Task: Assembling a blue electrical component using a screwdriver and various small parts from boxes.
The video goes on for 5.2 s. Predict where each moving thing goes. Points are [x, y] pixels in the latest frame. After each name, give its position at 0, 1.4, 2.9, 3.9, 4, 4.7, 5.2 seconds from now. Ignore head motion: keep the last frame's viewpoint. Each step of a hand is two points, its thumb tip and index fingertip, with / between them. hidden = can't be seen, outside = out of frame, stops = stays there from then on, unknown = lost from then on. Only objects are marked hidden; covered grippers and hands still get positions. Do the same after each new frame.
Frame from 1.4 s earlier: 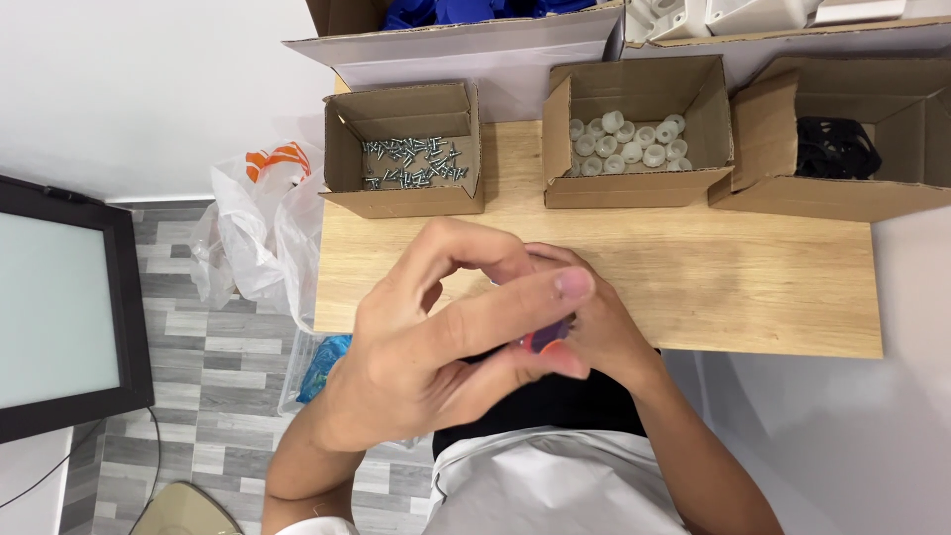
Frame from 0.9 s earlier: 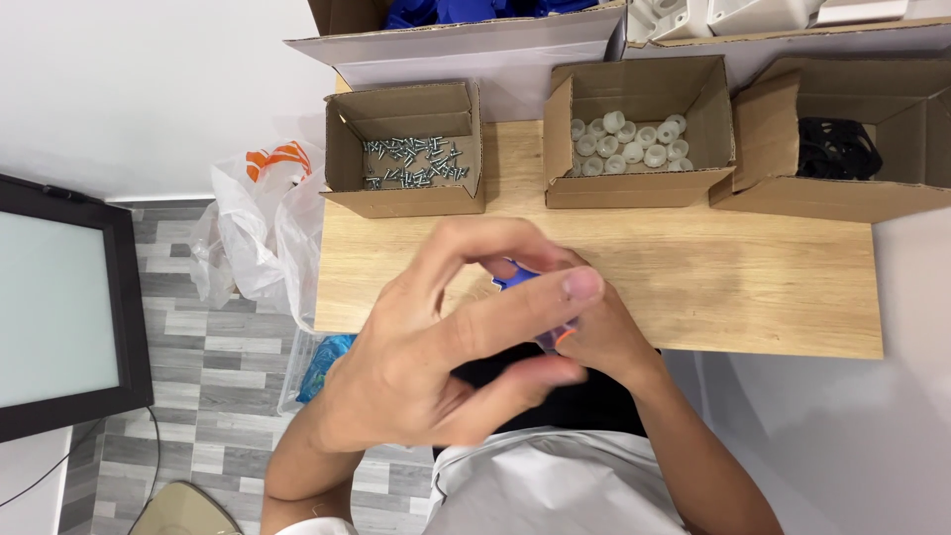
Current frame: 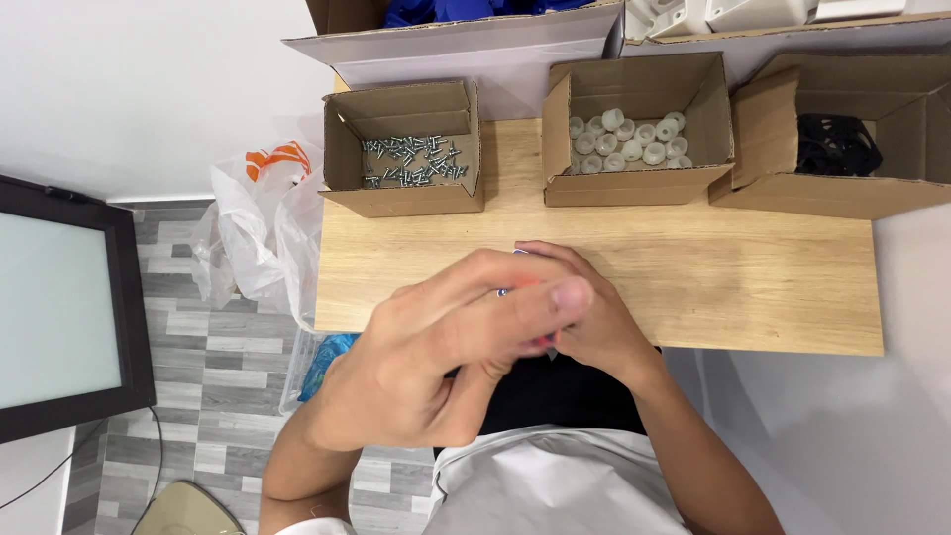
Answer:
orange-handled screwdriver: [535, 315] [553, 334] [536, 310] [375, 307] [286, 293] [417, 263] [465, 259]
left hand: [519, 322]/[567, 285] [559, 352]/[576, 288] [504, 315]/[580, 328] [418, 323]/[365, 287] [322, 301]/[285, 308] [412, 271]/[346, 260] [443, 282]/[424, 254]
right hand: [521, 323]/[522, 258] [519, 327]/[521, 249] [525, 315]/[520, 257] [514, 316]/[516, 260] [515, 314]/[525, 260] [521, 318]/[548, 258] [513, 320]/[541, 262]

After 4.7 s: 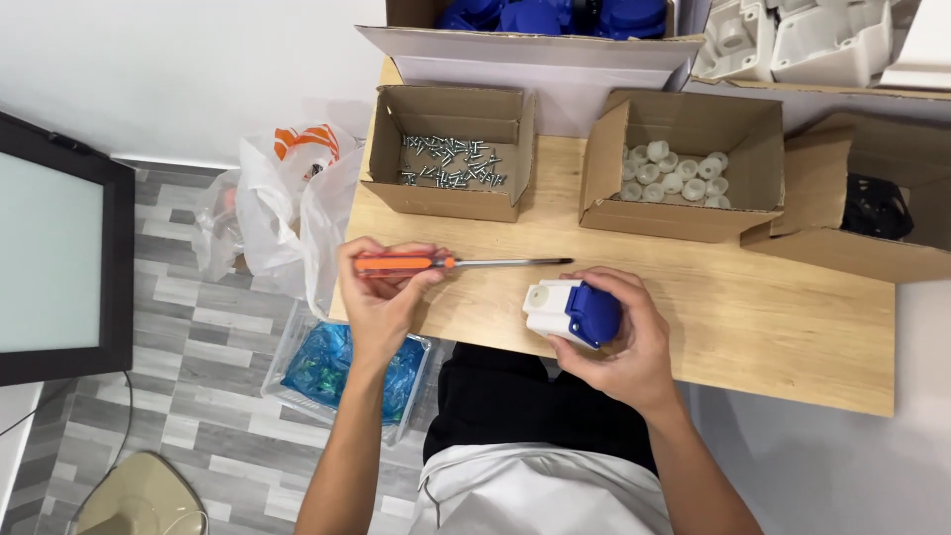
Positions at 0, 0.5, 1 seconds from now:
orange-handled screwdriver: [453, 263] [498, 265] [493, 263]
blue and white electrical socket: [574, 312] [564, 310] [540, 328]
left hand: [445, 270]/[381, 251] [471, 285]/[457, 255] [494, 329]/[464, 260]
right hand: [551, 332]/[589, 276] [542, 332]/[581, 279] [512, 350]/[540, 299]

